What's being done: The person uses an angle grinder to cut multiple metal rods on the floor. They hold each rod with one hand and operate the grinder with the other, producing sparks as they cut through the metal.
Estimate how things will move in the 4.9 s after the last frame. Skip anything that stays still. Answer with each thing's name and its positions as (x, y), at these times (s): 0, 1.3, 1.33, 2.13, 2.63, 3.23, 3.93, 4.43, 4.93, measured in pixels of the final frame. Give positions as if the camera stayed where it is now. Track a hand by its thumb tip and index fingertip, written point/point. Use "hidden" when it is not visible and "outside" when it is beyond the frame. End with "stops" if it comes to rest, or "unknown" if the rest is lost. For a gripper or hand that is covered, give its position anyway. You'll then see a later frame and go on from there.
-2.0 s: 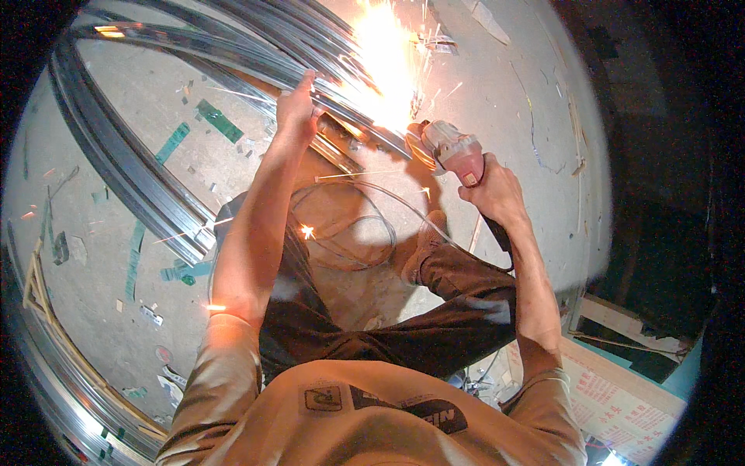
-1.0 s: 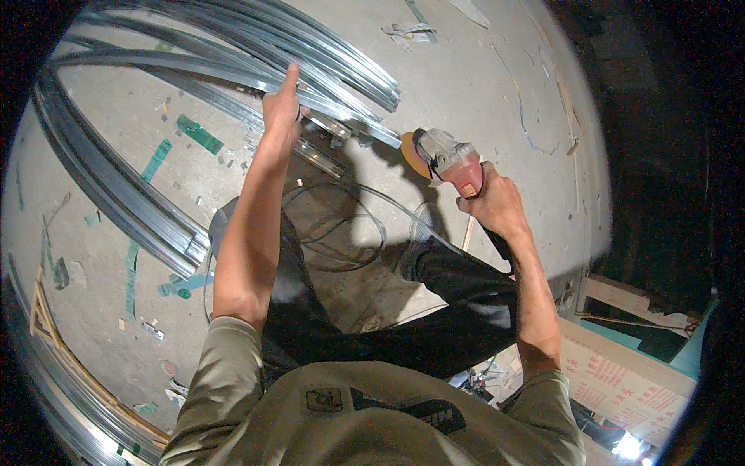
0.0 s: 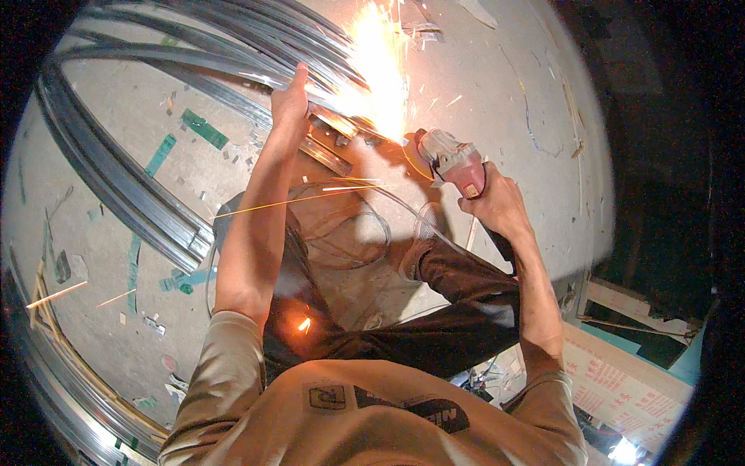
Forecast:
red angle grinder: (460, 170) (456, 173) (456, 173) (477, 176) (482, 151) (518, 132) (500, 122) stops
long galvanized metal channel: (235, 68) (235, 64) (236, 64) (200, 73) (154, 72) (200, 57) hidden hidden hidden
long galvanized metal channel: hidden hidden hidden hidden hidden hidden (110, 194) (102, 187) (101, 208)
left hand: (303, 62)/(312, 80) (306, 59)/(316, 77) (307, 61)/(317, 78) (249, 64)/(267, 68) (229, 71)/(234, 80) (288, 84)/(278, 86) (176, 240)/(168, 245) (181, 239)/(174, 245) (156, 256)/(154, 258)
right hand: (465, 203)/(482, 178) (462, 203)/(480, 179) (461, 203)/(480, 179) (478, 205)/(491, 175) (484, 182)/(495, 166) (511, 144)/(504, 144) (497, 132)/(489, 135) (494, 139)/(488, 141) (494, 140)/(489, 140)

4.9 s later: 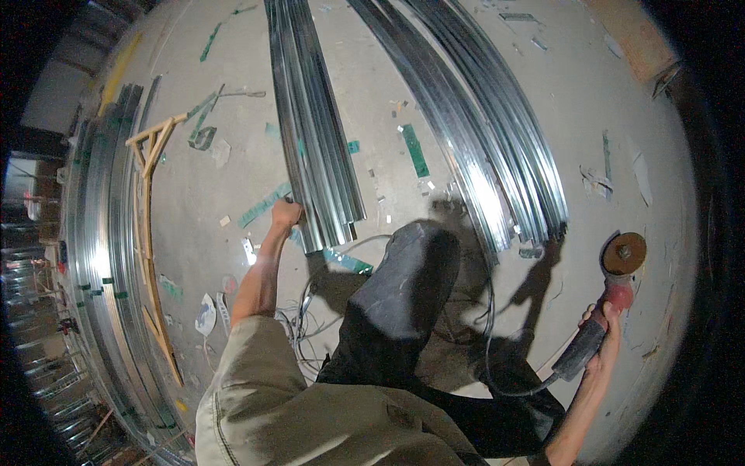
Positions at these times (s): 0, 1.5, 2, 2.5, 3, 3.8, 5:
red angle grinder: (616, 297) (617, 294) (612, 302) (575, 318) (568, 315) (569, 312) (571, 307)
long galvanized metal channel: (292, 134) (264, 132) (427, 93) (475, 126) stops
left hand: (309, 208)/(302, 207) (288, 182)/(294, 187) (456, 137)/(467, 140) (509, 170)/(510, 167) (515, 177)/(514, 177) (514, 172)/(517, 180) (519, 179)/(524, 185)
right hand: (608, 304)/(604, 302) (607, 304)/(603, 300) (599, 312)/(597, 306) (563, 337)/(578, 323) (556, 340)/(576, 324) (556, 337)/(576, 326) (560, 334)/(579, 322)

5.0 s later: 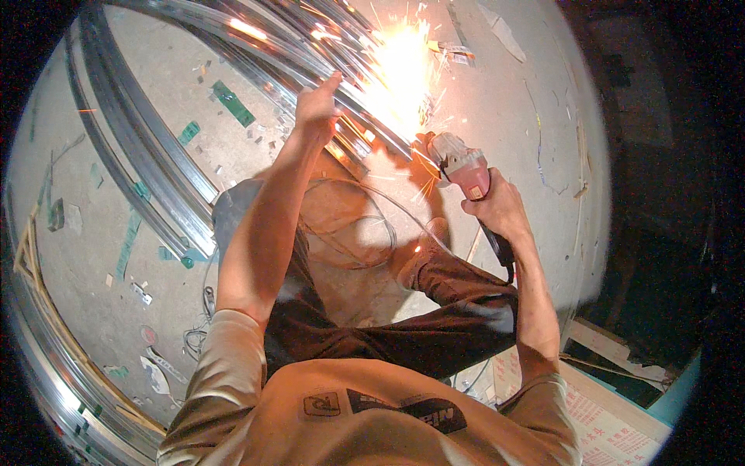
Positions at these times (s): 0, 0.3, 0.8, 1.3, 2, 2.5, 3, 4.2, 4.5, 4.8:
long galvanized metal channel: (270, 47) (272, 46) (268, 45) (265, 43) (281, 49) stops
left hand: (337, 71)/(348, 74) (341, 72)/(348, 73) (338, 74)/(347, 78) (336, 75)/(344, 80) (344, 70)/(348, 82) (347, 72)/(351, 84) (349, 74)/(349, 83) stops

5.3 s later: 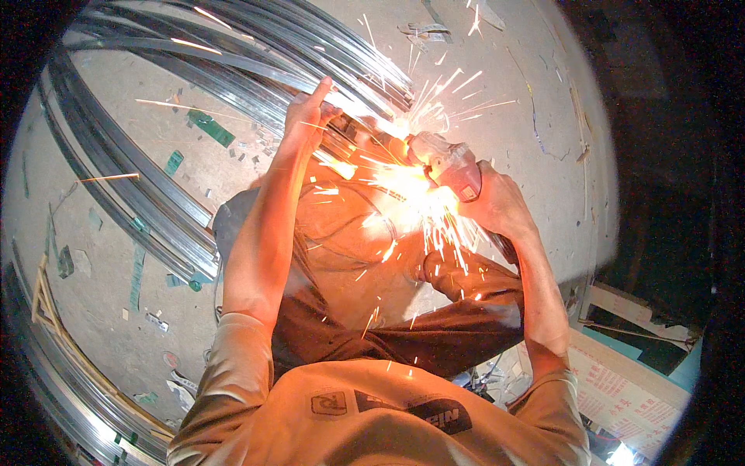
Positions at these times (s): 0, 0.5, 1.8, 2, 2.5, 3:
red angle grinder: (459, 174) (461, 174) (480, 145) (484, 138) (526, 152) (504, 119)
long galvanized metal channel: (249, 64) (248, 64) (158, 76) (177, 61) (213, 54) hidden
long galvanized metal channel: (86, 193) (86, 193) (86, 193) (86, 193) (86, 193) (107, 207)
left hand: (326, 80)/(328, 89) (329, 81)/(330, 90) (227, 82)/(235, 93) (249, 81)/(254, 90) (291, 70)/(273, 62) (179, 248)/(173, 253)
right hand: (461, 205)/(480, 182) (465, 209)/(481, 182) (482, 175)/(492, 157) (480, 167)/(490, 153) (519, 165)/(512, 167) (500, 133)/(492, 133)

